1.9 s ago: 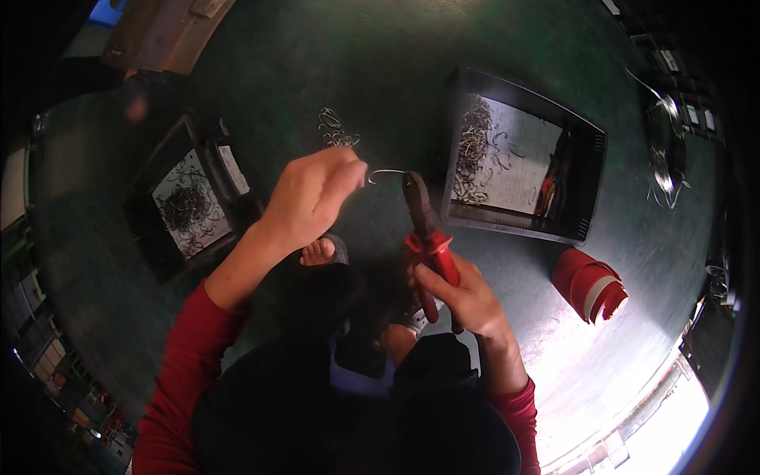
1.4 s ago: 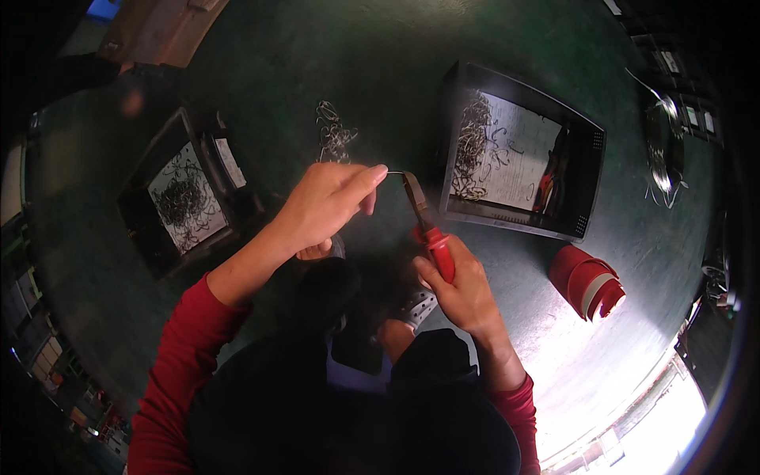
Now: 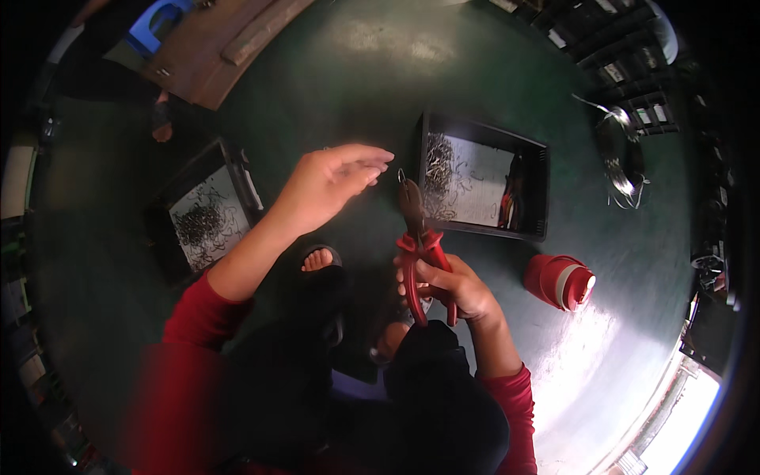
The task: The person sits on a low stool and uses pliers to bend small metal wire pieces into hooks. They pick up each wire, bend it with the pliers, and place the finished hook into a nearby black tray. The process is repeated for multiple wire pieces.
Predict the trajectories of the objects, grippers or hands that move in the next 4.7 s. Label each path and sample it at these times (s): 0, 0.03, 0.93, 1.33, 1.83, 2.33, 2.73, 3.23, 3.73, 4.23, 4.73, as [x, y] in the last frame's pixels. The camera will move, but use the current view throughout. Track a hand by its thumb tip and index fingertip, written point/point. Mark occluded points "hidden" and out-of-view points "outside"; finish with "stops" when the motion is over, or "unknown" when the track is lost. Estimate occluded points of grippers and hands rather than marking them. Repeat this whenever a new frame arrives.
red-handled pliers: [419, 243] [421, 244] [482, 367] [480, 341] [474, 354] [488, 359] [508, 341] [514, 335] [514, 311] [518, 306] [505, 347]
small metal wire hook: [401, 176] [402, 175] [456, 239] [394, 115] [399, 149] [436, 187] [459, 232] [480, 254] [488, 228] [453, 236] [447, 203]
left hand: [370, 160]/[383, 165] [372, 158]/[385, 162] [452, 248]/[483, 198] [378, 133]/[402, 129] [410, 150]/[408, 131] [441, 202]/[452, 173] [408, 271]/[474, 220] [449, 325]/[536, 284] [457, 308]/[524, 271] [435, 282]/[468, 253] [429, 205]/[446, 178]
right hand: [416, 261]/[400, 257] [417, 263]/[401, 258] [492, 415]/[426, 359] [487, 400]/[433, 326] [451, 433]/[430, 318] [458, 423]/[440, 336] [474, 381]/[478, 323] [483, 364]/[485, 321] [487, 334]/[486, 300] [500, 339]/[499, 311] [478, 391]/[472, 337]

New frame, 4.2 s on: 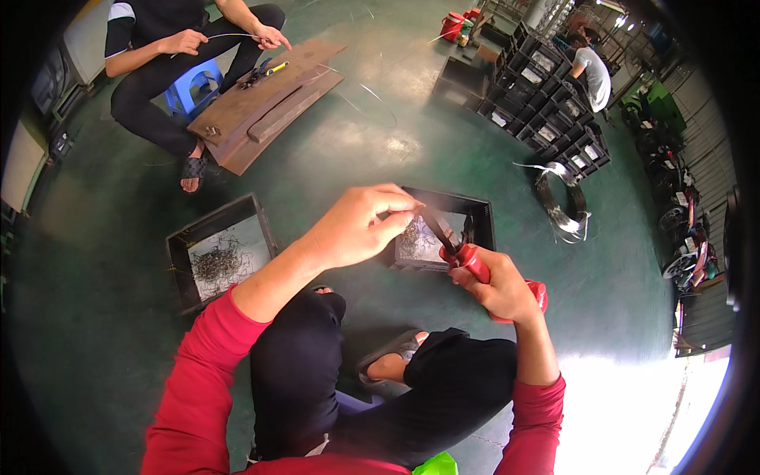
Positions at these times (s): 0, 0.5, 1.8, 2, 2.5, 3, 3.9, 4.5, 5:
small metal wire hook: [416, 208] [409, 173] [432, 191] [431, 191] [432, 196] [431, 200] [426, 180] [421, 187] [421, 198]
left hand: [410, 213]/[421, 207] [404, 171]/[408, 168] [416, 196]/[433, 183] [420, 203]/[437, 189] [422, 202]/[438, 194] [423, 208]/[439, 204] [419, 200]/[432, 174] [409, 205]/[425, 171] [396, 190]/[404, 169]
right hand: [455, 275]/[451, 262] [447, 287]/[436, 266] [455, 278]/[454, 258] [453, 276]/[453, 255] [452, 280]/[449, 258] [452, 278]/[446, 259] [452, 272]/[448, 250] [451, 272]/[454, 246] [448, 271]/[441, 268]

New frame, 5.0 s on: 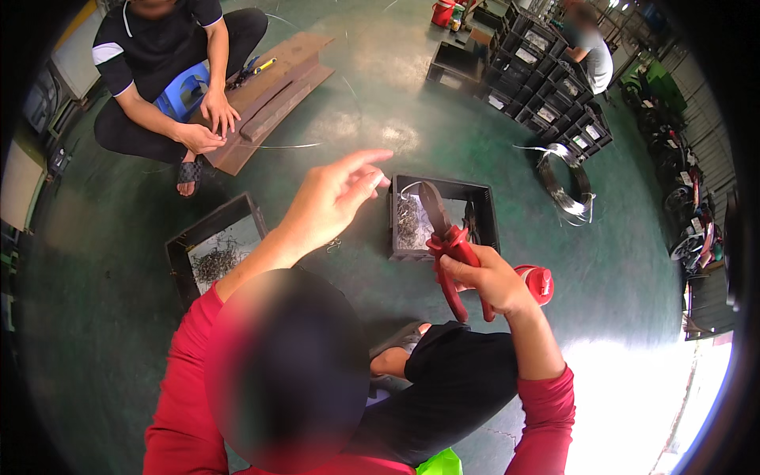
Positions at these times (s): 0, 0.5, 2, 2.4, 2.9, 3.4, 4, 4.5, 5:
red-handled pliers: [449, 242] [425, 231] [406, 237] [409, 234] [410, 242] [396, 240] [394, 242] [394, 257] [388, 251]
small metal wire hook: [410, 186] [399, 188] [378, 210] [377, 217] [371, 205] [370, 202] [366, 206] [368, 215] [371, 220]
left hand: [380, 180]/[388, 157] [390, 190]/[384, 198] [371, 205]/[372, 226] [366, 203]/[369, 219] [358, 200]/[361, 209] [360, 199]/[360, 205] [355, 200]/[356, 211] [358, 209]/[359, 221] [363, 215]/[360, 224]
right hand: [442, 262]/[436, 259] [420, 241]/[416, 249] [412, 250]/[408, 226] [422, 243]/[415, 216] [409, 257]/[405, 241] [392, 251]/[387, 243] [391, 251]/[384, 251] [393, 271]/[387, 268] [385, 263]/[382, 259]

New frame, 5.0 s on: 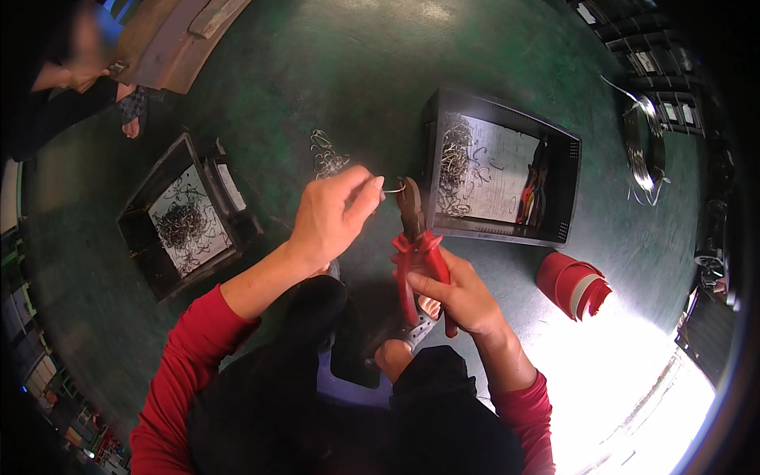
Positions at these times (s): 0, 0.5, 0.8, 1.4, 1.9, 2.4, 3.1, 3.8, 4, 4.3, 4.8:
red-handled pliers: [418, 246] [430, 244] [432, 243] [419, 253] [437, 247] [431, 250] stops
small metal wire hook: [393, 190] [398, 193] [400, 193] [386, 158] [389, 173] [394, 185] [393, 185] [397, 185] [395, 183] [395, 186] [398, 192]
left hand: [378, 182]/[371, 193] [379, 177]/[384, 210] [379, 176]/[389, 213] [381, 166]/[383, 162] [376, 181]/[382, 174] [379, 184]/[385, 179] [377, 180]/[370, 220] [383, 189]/[372, 220] [380, 184]/[371, 216] [381, 188]/[368, 219] [386, 189]/[376, 225]
right hand: [409, 278]/[405, 250] [418, 272]/[422, 250] [420, 267]/[423, 245] [410, 283]/[407, 258] [428, 278]/[426, 248] [423, 279]/[424, 258] [425, 276]/[428, 253] [420, 277]/[416, 262] [421, 279]/[418, 266] [420, 277]/[417, 264] [422, 274]/[423, 255]

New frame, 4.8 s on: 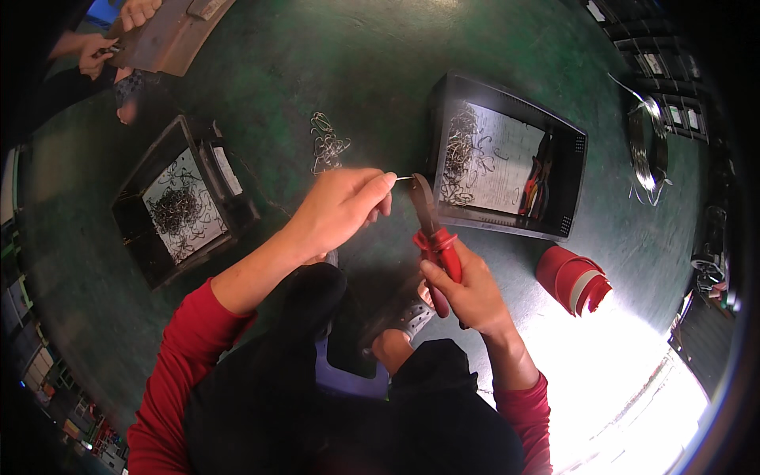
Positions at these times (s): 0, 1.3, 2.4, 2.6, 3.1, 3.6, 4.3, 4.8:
red-handled pliers: [435, 241] [482, 226] [490, 241] [512, 237] [500, 231] [497, 231] [490, 230] [488, 233]
small metal wire hook: [403, 178] [368, 206] [428, 163] [442, 143] hidden hidden hidden hidden
left hand: [391, 174]/[380, 211] [368, 204]/[345, 216] [423, 168]/[419, 159] [430, 151]/[429, 141] [337, 149]/[329, 141] [314, 144]/[310, 138] [329, 131]/[328, 127] [326, 135]/[324, 129]
right hand: [425, 264]/[426, 244] [467, 243]/[466, 234] [478, 255]/[478, 244] [499, 246]/[498, 237] [487, 245]/[486, 241] [484, 245]/[484, 237] [476, 248]/[479, 237] [473, 251]/[477, 238]

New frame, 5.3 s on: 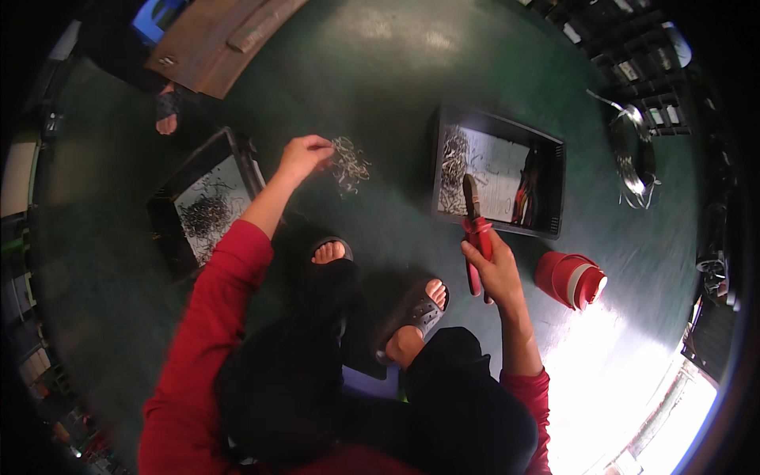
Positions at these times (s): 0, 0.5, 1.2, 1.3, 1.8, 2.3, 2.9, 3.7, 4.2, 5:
red-handled pliers: [476, 229] [530, 281] [511, 348] [511, 352] [520, 373] [525, 365] [560, 370] [535, 388] [539, 351] [530, 333]
small metal wire hook: [332, 147] [377, 141] [654, 100] [685, 120] [657, 206] [647, 192] [553, 194] [532, 304] [533, 287] [502, 266]
left hand: [331, 149]/[333, 148] [360, 155]/[387, 141] [633, 159]/[629, 55] [674, 205]/[669, 98] unknown
right hand: [464, 245]/[471, 232] [505, 333]/[503, 279] [461, 416]/[468, 316] [462, 422]/[469, 321] [468, 437]/[483, 340] [472, 426]/[491, 341] [519, 408]/[534, 354] [502, 420]/[499, 376] [511, 371]/[512, 343] [505, 345]/[509, 326]

